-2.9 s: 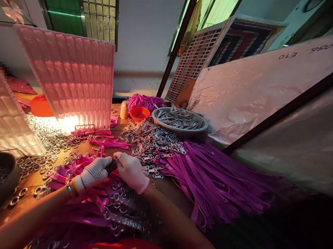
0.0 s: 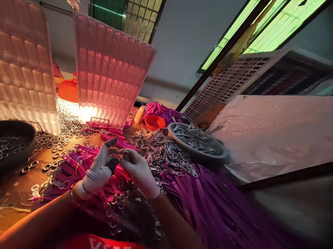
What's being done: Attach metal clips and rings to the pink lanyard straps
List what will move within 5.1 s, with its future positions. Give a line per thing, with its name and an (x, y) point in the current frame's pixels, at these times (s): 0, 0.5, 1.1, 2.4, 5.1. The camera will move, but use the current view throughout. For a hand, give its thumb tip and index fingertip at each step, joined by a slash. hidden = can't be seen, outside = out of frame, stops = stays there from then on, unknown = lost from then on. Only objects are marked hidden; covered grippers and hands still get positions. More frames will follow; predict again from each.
small metal clip: (118, 155) (120, 162) (122, 175) hidden hidden
left hand: (121, 157)/(117, 141) (115, 164)/(114, 149) (123, 175)/(124, 166) (141, 151)/(140, 148) (121, 160)/(126, 158)

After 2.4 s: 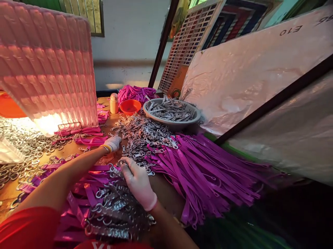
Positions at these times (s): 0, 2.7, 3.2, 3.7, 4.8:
metal clip with ring: hidden hidden hidden (213, 129) (98, 198)
left hand: (121, 147)/(120, 143) (92, 170)/(98, 164) (104, 171)/(110, 166) (102, 184)/(108, 183) (86, 200)/(93, 201)

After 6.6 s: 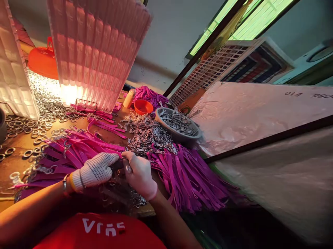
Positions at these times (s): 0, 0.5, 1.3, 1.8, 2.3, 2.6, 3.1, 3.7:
metal clip with ring: (123, 164) (117, 165) (121, 165) (117, 169) (113, 174) (112, 171) (126, 161) (128, 167)
right hand: (125, 161)/(121, 156) (122, 160)/(118, 154) (123, 156)/(119, 153) (119, 168)/(117, 153) (114, 168)/(111, 161) (113, 171)/(112, 160) (123, 165)/(118, 159) (121, 169)/(123, 154)

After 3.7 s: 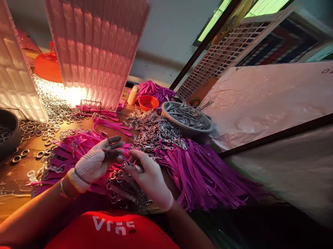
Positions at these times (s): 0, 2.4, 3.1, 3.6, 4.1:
left hand: (120, 152)/(119, 139) (134, 133)/(132, 133) (116, 146)/(113, 148) (116, 149)/(116, 151) (114, 149)/(115, 150)
right hand: (128, 167)/(128, 151) (153, 148)/(148, 143) (124, 144)/(119, 142) (122, 143)/(119, 140) (118, 140)/(116, 136)

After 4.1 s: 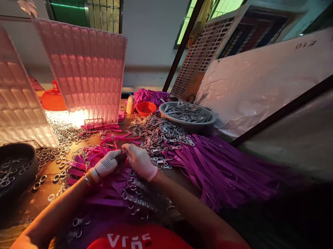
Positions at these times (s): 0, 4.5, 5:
right hand: (125, 151)/(122, 147) (172, 112)/(169, 114) unknown

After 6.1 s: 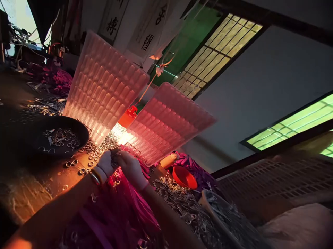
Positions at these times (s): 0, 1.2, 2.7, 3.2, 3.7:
handful of metal rings: (114, 156) (107, 155) hidden hidden hidden
small metal clip: hidden hidden hidden (177, 194) (161, 198)
left hand: (117, 146)/(119, 149) (111, 154)/(112, 152) (186, 197)/(183, 198) (169, 189)/(169, 193) (158, 205)/(156, 205)
right hand: (118, 158)/(115, 156) (114, 158)/(118, 162) (215, 213)/(204, 212) (189, 204)/(181, 198) (165, 199)/(159, 194)

